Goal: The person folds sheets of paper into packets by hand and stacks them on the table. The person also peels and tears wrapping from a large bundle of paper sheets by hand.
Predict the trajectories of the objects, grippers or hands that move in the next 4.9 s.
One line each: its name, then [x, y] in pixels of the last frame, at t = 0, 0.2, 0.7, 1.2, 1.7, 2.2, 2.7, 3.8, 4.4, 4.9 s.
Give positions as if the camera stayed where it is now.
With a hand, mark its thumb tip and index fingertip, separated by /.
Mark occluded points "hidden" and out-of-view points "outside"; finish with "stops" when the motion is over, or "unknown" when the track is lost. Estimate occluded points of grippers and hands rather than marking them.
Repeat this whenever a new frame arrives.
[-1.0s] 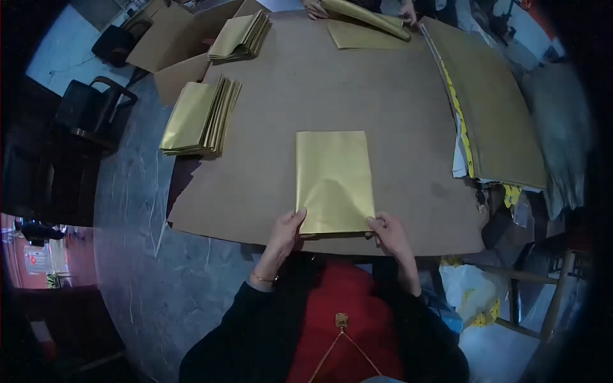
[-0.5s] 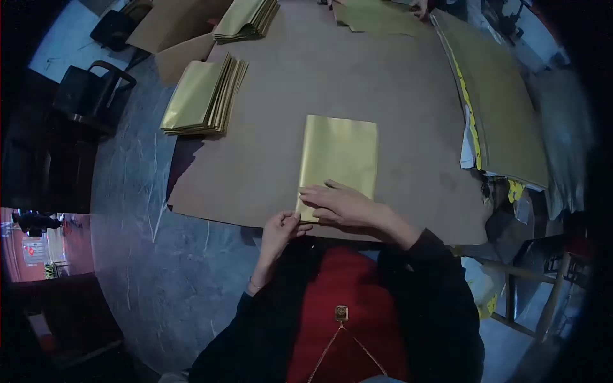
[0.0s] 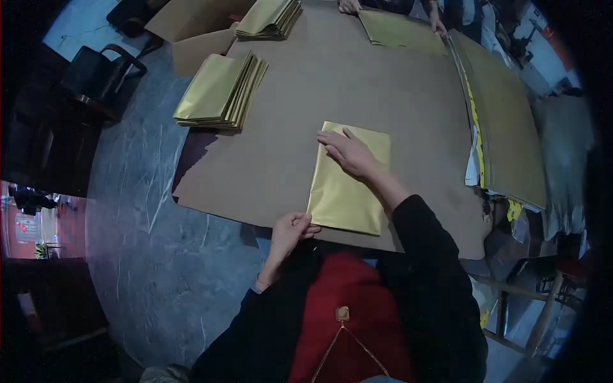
folded gold paper packet: [350, 178] [350, 180] [338, 182] [232, 76] [215, 90] stops
left hand: [308, 214]/[310, 218] [309, 215]/[310, 219] [312, 218]/[312, 211] [198, 128]/[204, 120] [191, 118]/[193, 118] [192, 119]/[192, 117] [193, 123]/[195, 123] [496, 175]/[508, 166] [498, 176]/[504, 170] [508, 159]/[502, 160]
right hand: [327, 148]/[321, 138] [329, 131]/[325, 120] [397, 208]/[392, 202] [392, 212]/[387, 206] [389, 212]/[386, 206] [390, 214]/[387, 208] [389, 215]/[386, 207] [500, 193]/[505, 184] [508, 186]/[508, 183] [503, 195]/[508, 187]

